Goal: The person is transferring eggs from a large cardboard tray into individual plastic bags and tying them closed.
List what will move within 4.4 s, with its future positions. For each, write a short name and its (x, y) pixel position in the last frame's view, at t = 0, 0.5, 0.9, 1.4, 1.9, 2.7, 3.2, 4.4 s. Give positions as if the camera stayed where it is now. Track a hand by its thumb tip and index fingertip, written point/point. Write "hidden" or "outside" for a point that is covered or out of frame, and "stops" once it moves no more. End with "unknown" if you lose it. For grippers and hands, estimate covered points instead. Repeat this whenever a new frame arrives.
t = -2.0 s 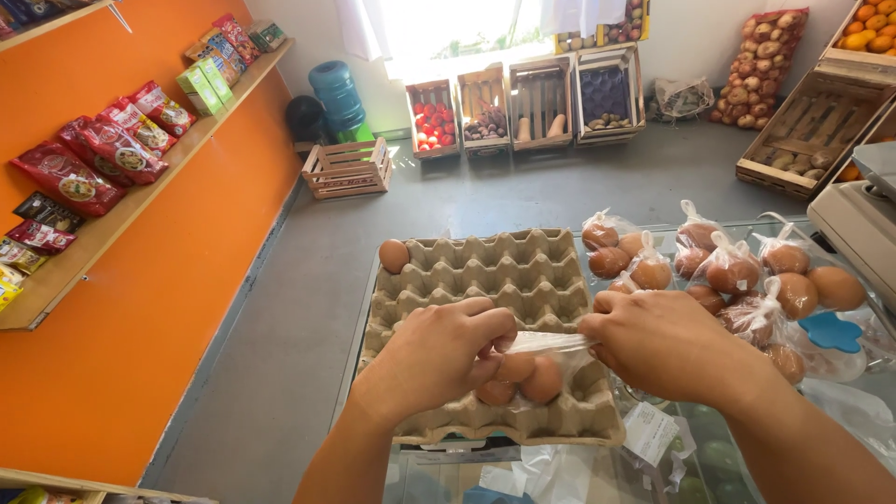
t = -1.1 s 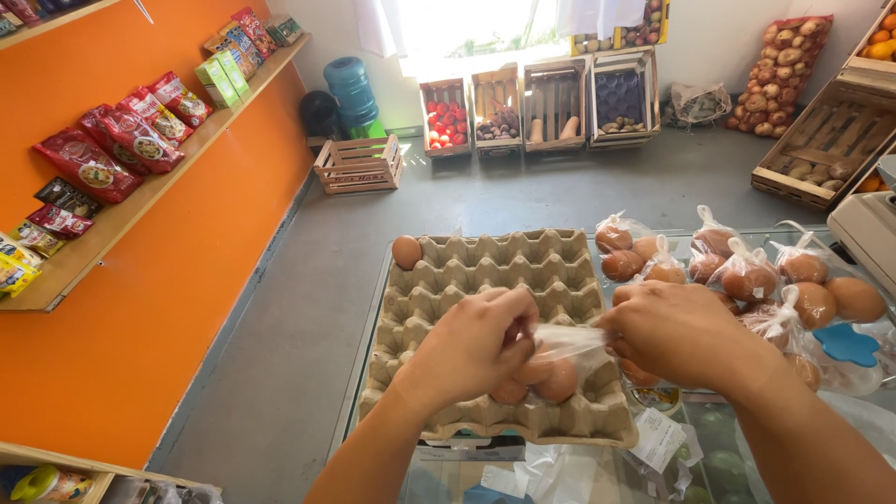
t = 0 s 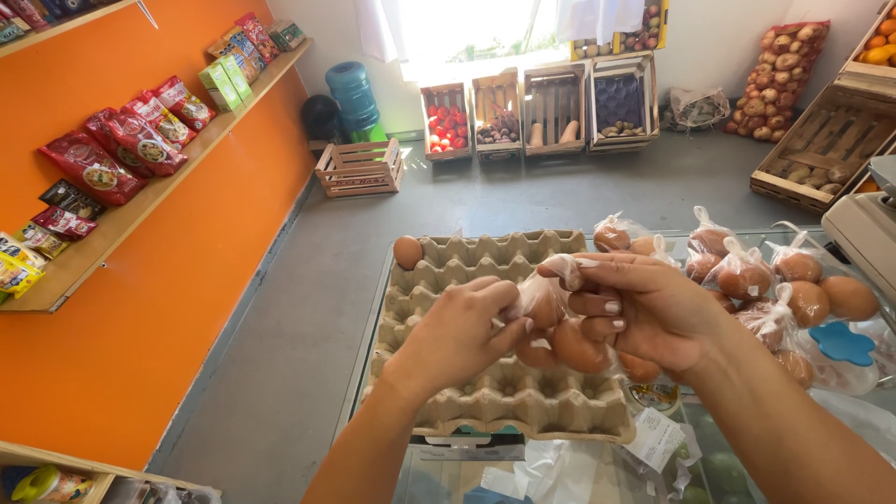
clear bag of brown eggs: (557, 329) (535, 342) (560, 366) (548, 353) (539, 353) (538, 332) (556, 340) (538, 356)
left hand: (523, 322)/(504, 318) (544, 308)/(540, 313) (550, 307)/(548, 299) (545, 298)/(538, 296) (534, 289)/(527, 284) (527, 272)/(515, 261) (535, 319)/(522, 294) (549, 325)/(531, 326)
right hand: (587, 271)/(564, 274) (562, 336)/(526, 309) (532, 348)/(534, 338) (543, 323)/(550, 313) (550, 307)/(536, 283) (555, 282)/(533, 278) (553, 300)/(557, 307) (549, 315)/(546, 319)

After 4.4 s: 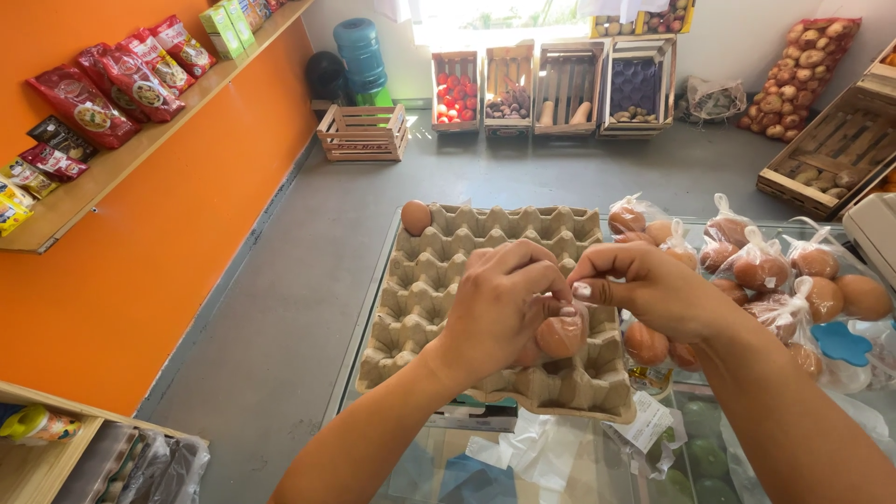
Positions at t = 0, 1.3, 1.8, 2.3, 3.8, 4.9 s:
clear bag of brown eggs: (556, 333) (551, 329) (682, 303) outside (853, 318) hidden
left hand: (571, 302)/(554, 301) (560, 275)/(547, 278) (547, 264)/(537, 255) (546, 270)/(540, 266) (394, 170)/(391, 178) (428, 311)/(408, 281)
right hand: (569, 292)/(565, 297) (549, 307)/(553, 299) (726, 246)/(717, 235) outside (865, 261)/outside (770, 299)/(782, 286)

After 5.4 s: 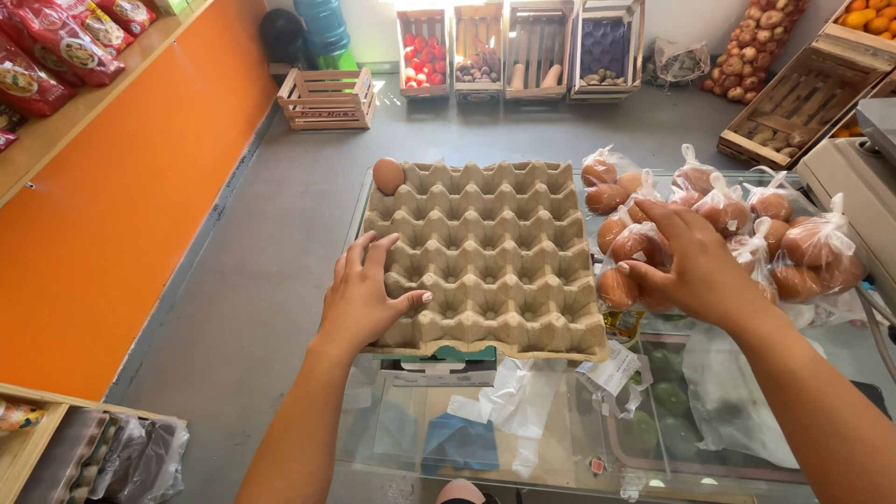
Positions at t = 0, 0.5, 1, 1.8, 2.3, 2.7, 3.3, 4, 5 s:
clear bag of brown eggs: (629, 269) (636, 268) (640, 273) (543, 183) stops
clear bag of brown eggs: (606, 182) (606, 182) (606, 182) (606, 182) (606, 182) (606, 182) (615, 170) (503, 135) (448, 185)
right hand: (631, 267)/(638, 206) (626, 256)/(618, 226) (648, 242)/(645, 243) (535, 142)/(539, 136) (577, 117)/(574, 111) (598, 161)/(585, 153) (637, 131)/(630, 137) (536, 65)/(519, 76) (566, 128)/(572, 122)

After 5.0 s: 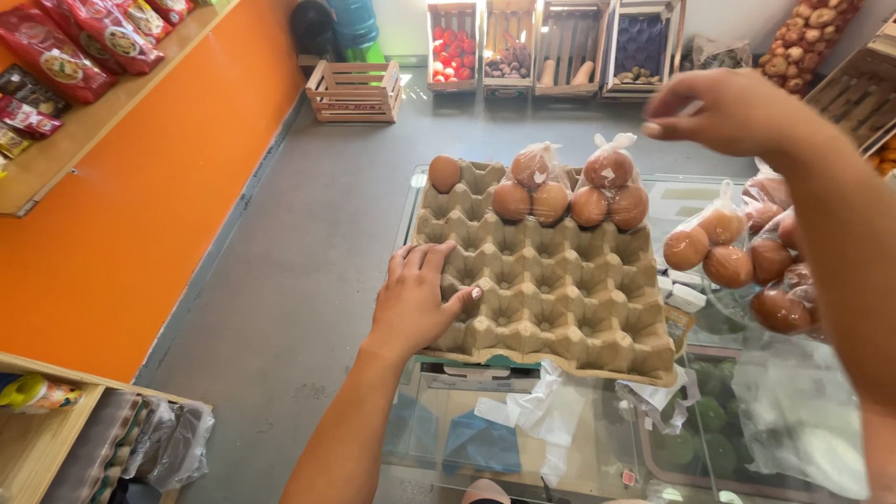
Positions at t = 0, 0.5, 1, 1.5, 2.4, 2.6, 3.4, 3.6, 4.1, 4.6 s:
clear bag of brown eggs: (710, 245) (707, 250) (715, 242) (497, 209) (452, 204) stops
clear bag of brown eggs: (777, 252) (777, 252) (777, 252) (777, 252) (777, 252) (777, 252) (791, 249) (778, 245) (719, 225) (532, 218)
left hand: (473, 288)/(451, 247) (473, 287)/(449, 245) (464, 277)/(432, 227) (465, 277)/(422, 222) (464, 281)/(450, 233) (463, 279)/(449, 232) stops
right hand: (644, 132)/(647, 125) (705, 228)/(701, 214) (742, 201)/(719, 221) (515, 159)/(494, 171) (540, 213)/(517, 179) (727, 166)/(734, 138) (796, 254)/(795, 212) (792, 253)/(781, 211) (737, 227)/(726, 186) (531, 220)/(529, 179)

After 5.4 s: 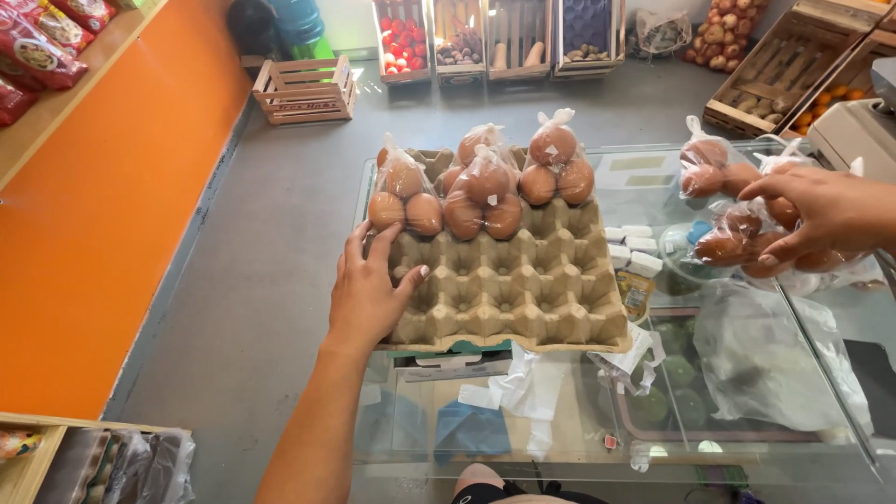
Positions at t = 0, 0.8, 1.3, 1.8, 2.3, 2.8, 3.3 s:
clear bag of brown eggs: (745, 239) (748, 238) (711, 216) (569, 240) stops
right hand: (764, 261)/(742, 201) (750, 238)/(732, 213) (752, 208)/(739, 198) (580, 220)/(571, 211) (649, 135)/(646, 116) (680, 169)/(705, 124) (690, 165)/(705, 172)

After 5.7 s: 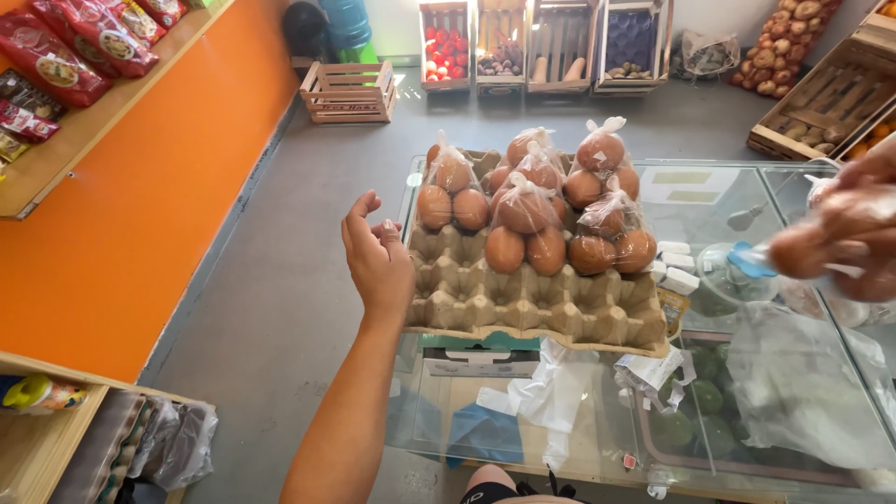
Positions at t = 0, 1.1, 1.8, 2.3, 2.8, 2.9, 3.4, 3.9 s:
clear bag of brown eggs: (844, 245) (441, 259) stops
clear bag of brown eggs: (848, 214) (848, 214) (852, 218) (822, 214) (773, 208) (682, 227) (528, 270) (530, 270)
left hand: (385, 227)/(374, 197) (391, 210)/(392, 199) (381, 209)/(379, 199) (382, 213)/(376, 199) (383, 212)/(378, 200) (383, 211)/(378, 200) (385, 213)/(380, 202) (352, 196)/(355, 192)
right hand: (818, 217)/(803, 224) (524, 184)/(510, 155) (814, 191)/(862, 153) unknown

